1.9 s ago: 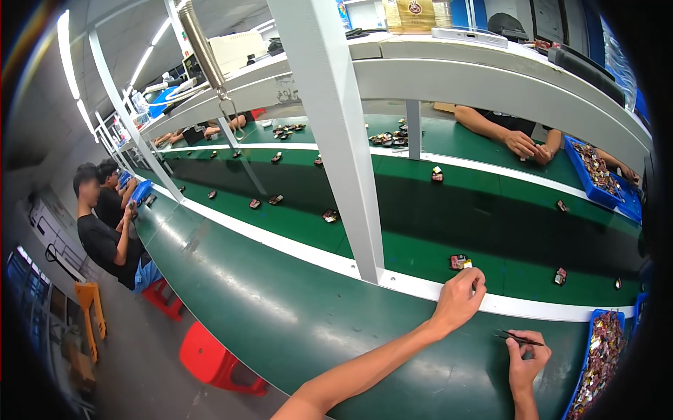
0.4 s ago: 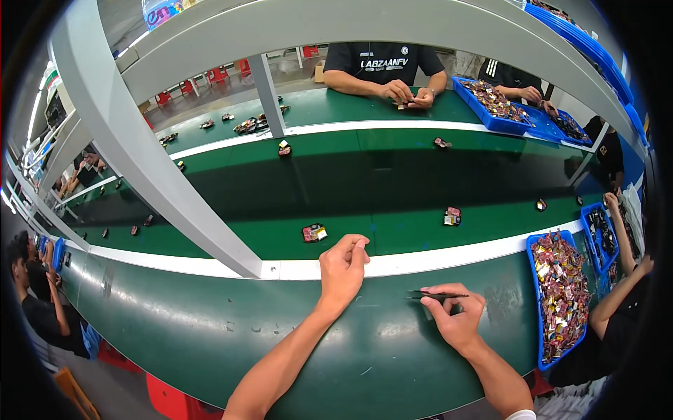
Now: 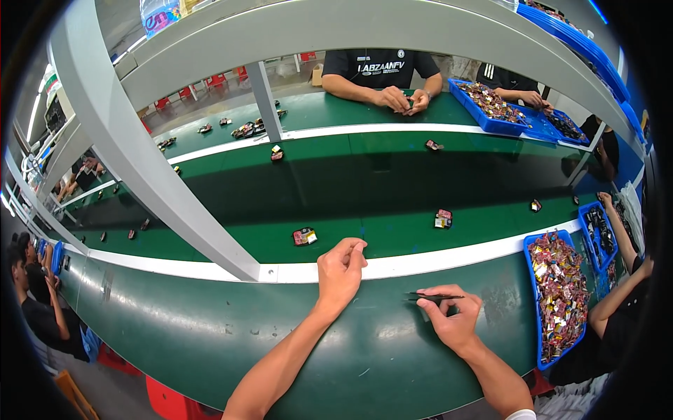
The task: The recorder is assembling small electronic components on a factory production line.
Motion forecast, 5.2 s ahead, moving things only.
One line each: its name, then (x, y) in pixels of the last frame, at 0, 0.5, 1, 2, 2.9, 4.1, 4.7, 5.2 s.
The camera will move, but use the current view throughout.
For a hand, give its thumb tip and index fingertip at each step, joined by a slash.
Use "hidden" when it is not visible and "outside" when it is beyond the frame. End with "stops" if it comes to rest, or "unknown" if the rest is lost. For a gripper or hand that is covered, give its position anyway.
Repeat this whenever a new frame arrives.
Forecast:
black tweezers: (435, 297) (434, 297) (434, 298) (425, 295) (443, 282) (438, 292) stops
small black electronic module: (443, 218) (443, 218) (443, 218) hidden (437, 289) (426, 284) stops
left hand: (359, 245)/(364, 247) (360, 244)/(365, 246) (362, 245)/(366, 248) (407, 216)/(408, 212) (387, 275)/(390, 269) (399, 284)/(398, 276) stops

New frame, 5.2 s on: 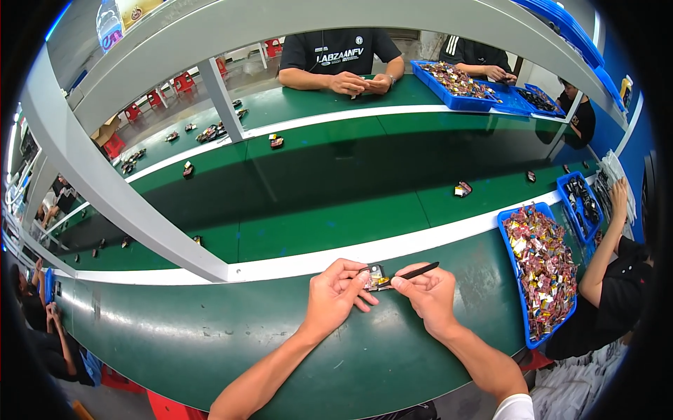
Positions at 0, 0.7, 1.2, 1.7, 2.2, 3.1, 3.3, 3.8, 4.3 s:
black tweezers: (411, 274) (413, 273) (414, 273) (415, 276) (417, 284) (413, 285) (413, 281) (412, 282) (405, 297)
right hand: (395, 282)/(398, 275) (396, 277)/(398, 274) (396, 280)/(398, 274) (397, 283)/(402, 276) (394, 288)/(399, 284) (390, 290)/(395, 288) (391, 287)/(397, 282) (392, 289)/(397, 283) (387, 296)/(393, 294)

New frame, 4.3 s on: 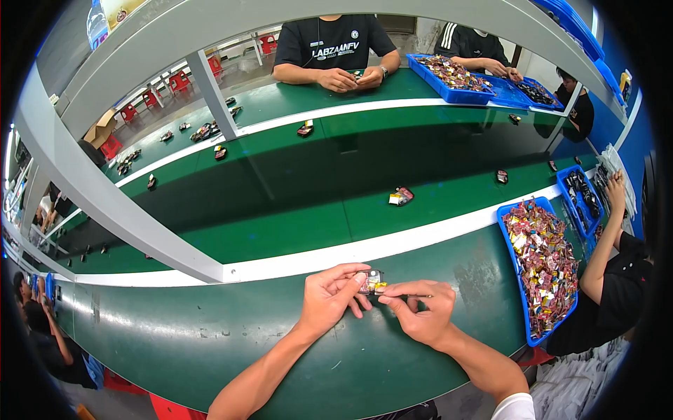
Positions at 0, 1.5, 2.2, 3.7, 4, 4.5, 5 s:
black tweezers: (404, 296) (394, 303) (400, 285) (391, 283) (391, 283) (402, 273) (408, 277)
small black electronic module: (372, 281) (389, 289) (344, 242) (252, 220) stops
small black electronic module: (401, 196) (401, 196) (401, 196) (401, 196) (327, 218) (349, 241) (369, 285)
left hand: (363, 276)/(370, 267) (369, 273)/(368, 268) (324, 232)/(324, 234) (319, 204)/(307, 204) (320, 213)/(298, 217) (331, 232)/(322, 233) (362, 281)/(357, 274)
right hand: (385, 295)/(391, 293) (384, 299)/(384, 298) (387, 284)/(393, 282) (382, 285)/(389, 281) (383, 285)/(389, 281) (388, 279)/(393, 272) (389, 283)/(395, 278)

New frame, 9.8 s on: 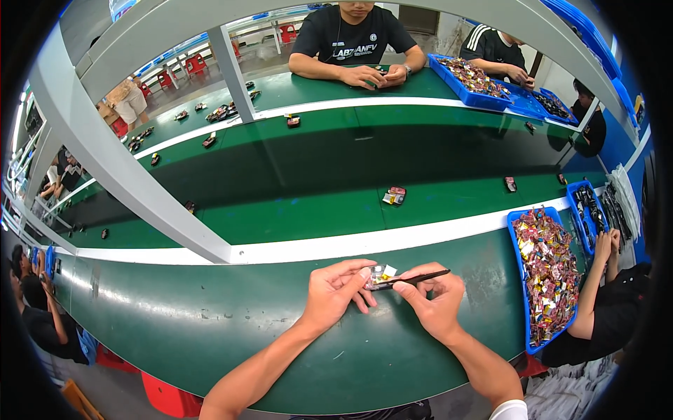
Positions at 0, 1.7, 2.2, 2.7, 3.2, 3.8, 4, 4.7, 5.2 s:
black tweezers: (417, 278) (405, 275) (404, 274) (414, 265) (424, 266) (418, 267) (423, 264) (426, 269) (422, 274)
small black electronic module: (381, 276) (291, 189) (270, 198) stops
small black electronic module: (394, 195) (394, 195) (381, 203) (395, 233) (389, 269) stops
left hand: (367, 273)/(376, 264) (300, 187)/(299, 188) (358, 197)/(360, 188) (347, 221)/(344, 223) (372, 261)/(372, 255) (376, 267)/(376, 260) (377, 269)/(379, 260) (376, 267)/(379, 262) (374, 264)/(377, 257)
right hand: (397, 284)/(404, 277) (395, 276)/(403, 272) (393, 278)/(401, 274) (400, 272)/(405, 268) (405, 271)/(411, 266) (402, 273)/(408, 267) (404, 269)/(410, 263) (404, 273)/(410, 269) (400, 277)/(406, 272)

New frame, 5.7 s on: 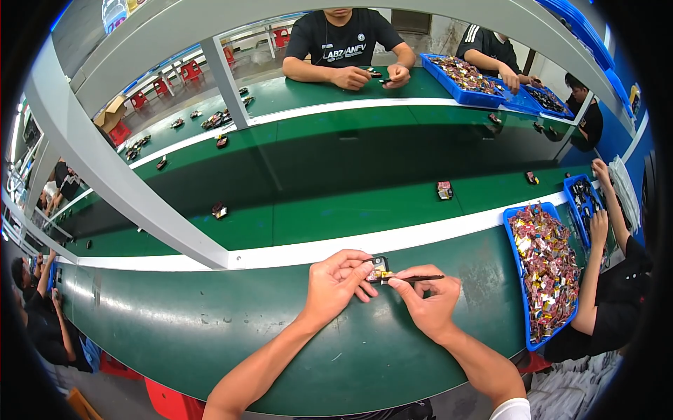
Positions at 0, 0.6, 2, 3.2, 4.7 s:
black tweezers: (416, 278) (414, 274) (393, 299) (393, 284) (413, 275)
small black electronic module: (377, 270) (378, 277) (374, 275) (254, 208) (254, 208)
small black electronic module: (444, 190) (444, 190) (444, 190) (402, 201) (364, 277)
left hand: (368, 265)/(371, 258) (370, 268)/(374, 265) (371, 270)/(368, 263) (390, 187)/(379, 188) (369, 267)/(373, 266)
right hand: (393, 280)/(398, 279) (393, 279)/(399, 275) (385, 292)/(384, 293) (383, 282)/(388, 280) (395, 280)/(402, 274)

